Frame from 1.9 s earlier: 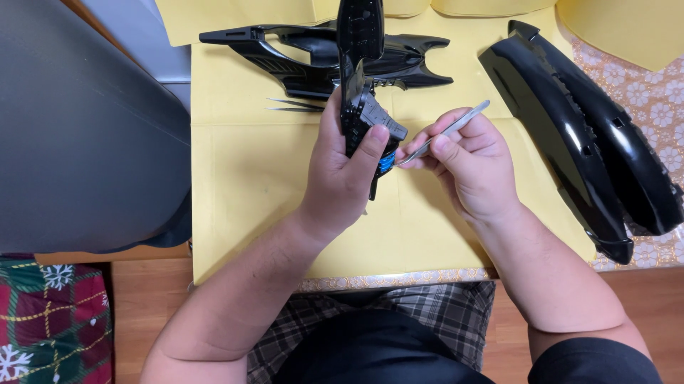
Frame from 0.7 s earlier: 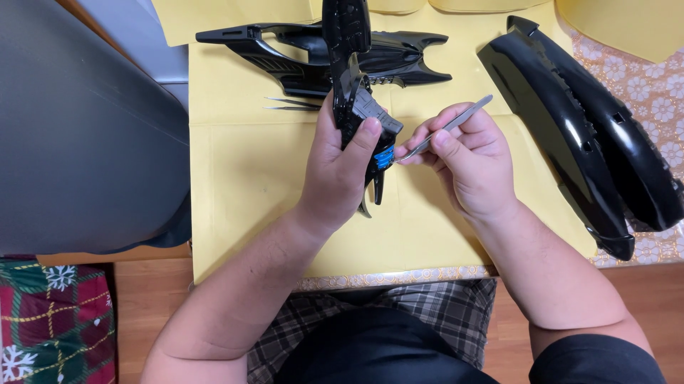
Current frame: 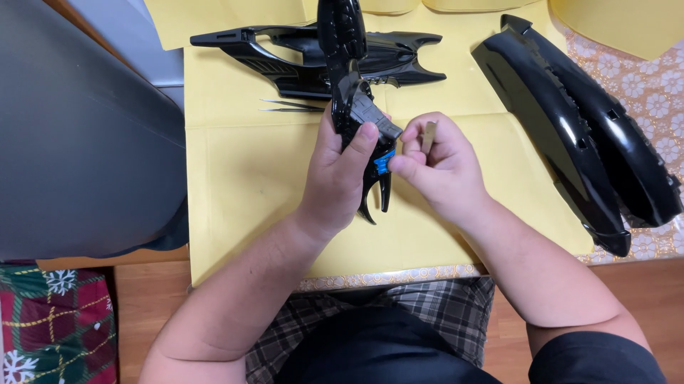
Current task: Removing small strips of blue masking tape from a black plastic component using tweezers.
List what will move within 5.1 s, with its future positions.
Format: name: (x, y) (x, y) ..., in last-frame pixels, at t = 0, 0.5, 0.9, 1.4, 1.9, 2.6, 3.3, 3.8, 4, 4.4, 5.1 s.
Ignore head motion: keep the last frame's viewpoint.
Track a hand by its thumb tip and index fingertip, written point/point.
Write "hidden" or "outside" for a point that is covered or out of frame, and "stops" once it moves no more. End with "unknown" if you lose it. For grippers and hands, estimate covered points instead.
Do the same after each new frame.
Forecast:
black plastic model part with blue tape: (355, 109) (356, 107) (359, 109) (355, 108) (371, 116) (358, 116) (362, 116) (350, 104) (345, 103) (351, 100) (333, 106)
silver curved-tip tweezers: (427, 139) (428, 136) (430, 183) (434, 172) (426, 170) (429, 173) (425, 182) (456, 141) (459, 140) (468, 138) (436, 139)
left hand: (364, 126)/(363, 103) (365, 123)/(371, 114) (367, 119)/(374, 115) (367, 126)/(370, 107) (388, 144)/(351, 85) (377, 142)/(348, 89) (379, 139)/(352, 88) (357, 125)/(363, 97) (346, 116)/(361, 87) (358, 127)/(369, 89) (339, 121)/(334, 73)
right hand: (391, 160)/(406, 136) (406, 143)/(407, 133) (395, 167)/(388, 170) (403, 163)/(404, 167) (404, 162)/(402, 164) (408, 162)/(406, 172) (400, 161)/(400, 167) (424, 141)/(426, 151) (442, 145)/(432, 154) (495, 113)/(460, 135) (441, 134)/(434, 136)

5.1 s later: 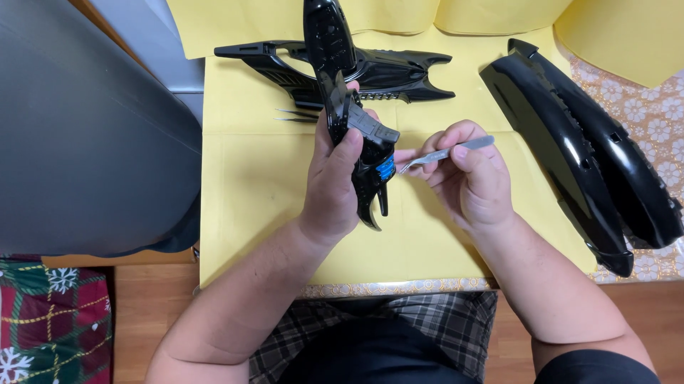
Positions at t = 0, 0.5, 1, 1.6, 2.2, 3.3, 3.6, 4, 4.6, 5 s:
black plastic model part with blue tape: (351, 117) (351, 117) (348, 117) (348, 117) (347, 117) (361, 121) (370, 126) (380, 130) (351, 118) (342, 109)
silver curved-tip tweezers: (447, 153) (445, 152) (442, 155) (444, 155) (444, 156) (446, 181) (423, 192) (437, 182) (458, 168) (458, 174)
left hand: (356, 132)/(352, 87) (355, 133)/(350, 88) (353, 129)/(348, 87) (352, 128)/(349, 89) (350, 128)/(349, 90) (372, 143)/(351, 93) (379, 146)/(355, 97) (390, 151)/(364, 101) (362, 136)/(354, 89) (341, 123)/(365, 88)
right hand: (451, 149)/(445, 150) (448, 150)/(443, 149) (445, 154)/(440, 154) (444, 154)/(439, 154) (444, 155)/(439, 155) (428, 168)/(416, 168) (405, 171)/(405, 172) (409, 174)/(412, 180) (434, 162)/(437, 154) (437, 160)/(429, 165)

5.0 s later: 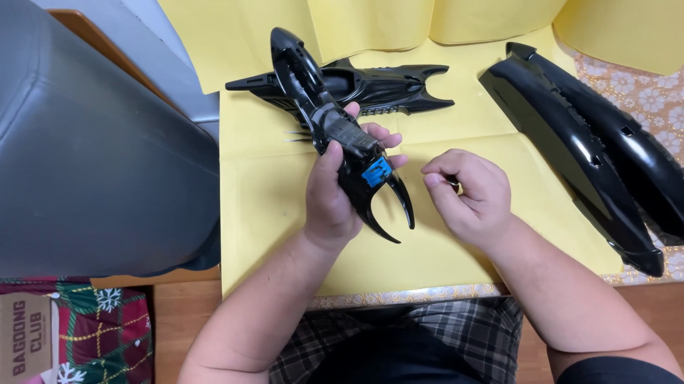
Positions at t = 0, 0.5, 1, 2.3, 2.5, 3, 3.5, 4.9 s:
black plastic model part with blue tape: (337, 130) (338, 133) (337, 134) (362, 139) (363, 140) (364, 141) (358, 140) (356, 141)
silver curved-tip tweezers: (454, 182) (457, 174) (500, 163) (441, 150) (442, 151) (443, 152) (445, 155) (447, 160)
left hand: (335, 144)/(358, 108) (348, 148)/(343, 106) (350, 147)/(344, 120) (367, 143)/(359, 130) (368, 143)/(361, 129) (369, 145)/(363, 131) (360, 139)/(358, 129) (357, 136)/(356, 129)
right hand: (433, 170)/(425, 175) (434, 166)/(432, 161) (555, 126)/(496, 137) (461, 143)/(447, 147) (458, 143)/(446, 147) (458, 142)/(445, 148) (466, 148)/(452, 148) (471, 157)/(456, 155)

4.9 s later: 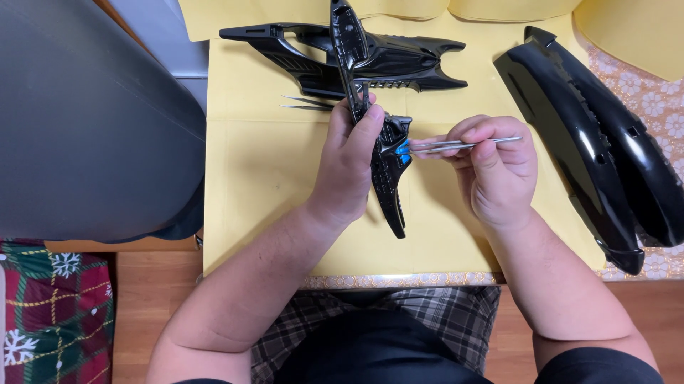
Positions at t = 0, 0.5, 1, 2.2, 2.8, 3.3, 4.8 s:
silver curved-tip tweezers: (464, 144) (463, 142) (464, 140) (478, 138) (481, 142) (472, 173) (465, 174)
left hand: (372, 108)/(367, 100) (381, 109)/(375, 101) (380, 110)/(375, 102) (382, 109)/(374, 101) (376, 110)/(368, 101) (386, 114)/(378, 106) (380, 114)/(371, 108)
right hand: (490, 143)/(474, 139) (489, 140)/(473, 138) (494, 138)/(478, 135) (480, 145)/(485, 126) (476, 144)/(484, 134) (455, 173)/(475, 165) (444, 174)/(460, 166)

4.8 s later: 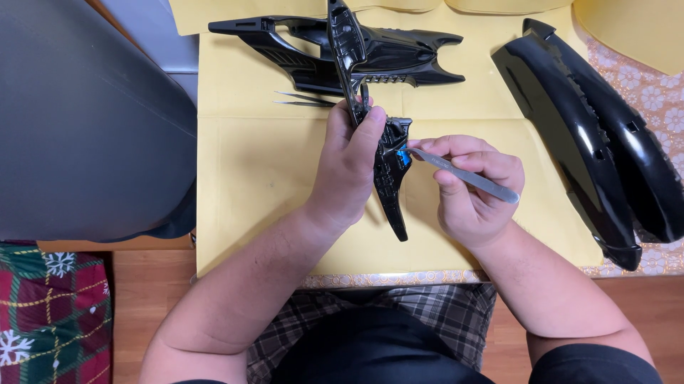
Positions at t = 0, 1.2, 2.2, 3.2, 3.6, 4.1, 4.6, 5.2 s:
silver curved-tip tweezers: (463, 173) (460, 174) (462, 175) (467, 169) (493, 166) (482, 151) (471, 153) (474, 155)
left hand: (375, 111)/(367, 105) (370, 109)/(363, 104) (382, 110)/(373, 102) (381, 110)/(371, 102) (382, 112)/(373, 102) (394, 122)/(379, 105) (389, 116)/(378, 106) (386, 116)/(377, 108)
right hand: (441, 174)/(458, 165) (436, 175)/(453, 166) (435, 176)/(452, 167) (446, 172)/(461, 163) (479, 166)/(489, 155) (470, 164)/(463, 148) (456, 164)/(452, 149) (459, 164)/(455, 152)

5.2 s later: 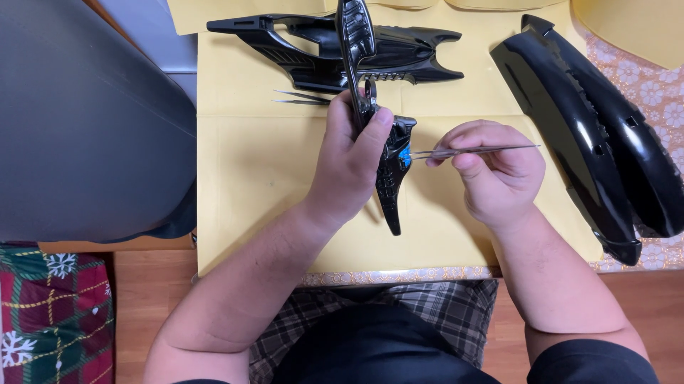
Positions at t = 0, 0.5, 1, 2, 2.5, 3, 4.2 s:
silver curved-tip tweezers: (473, 150) (472, 145) (474, 166) (478, 150) (475, 148) (476, 139) (429, 190)
left hand: (385, 113)/(376, 105) (388, 113)/(378, 102) (388, 113)/(377, 104) (390, 113)/(378, 104) (389, 113)/(378, 104) (390, 114)/(379, 104) (413, 146)/(371, 98)
right hand: (459, 160)/(454, 147) (458, 151)/(455, 144) (454, 170)/(455, 157) (466, 157)/(465, 146) (463, 152)/(457, 146) (469, 140)/(462, 141) (417, 168)/(422, 173)

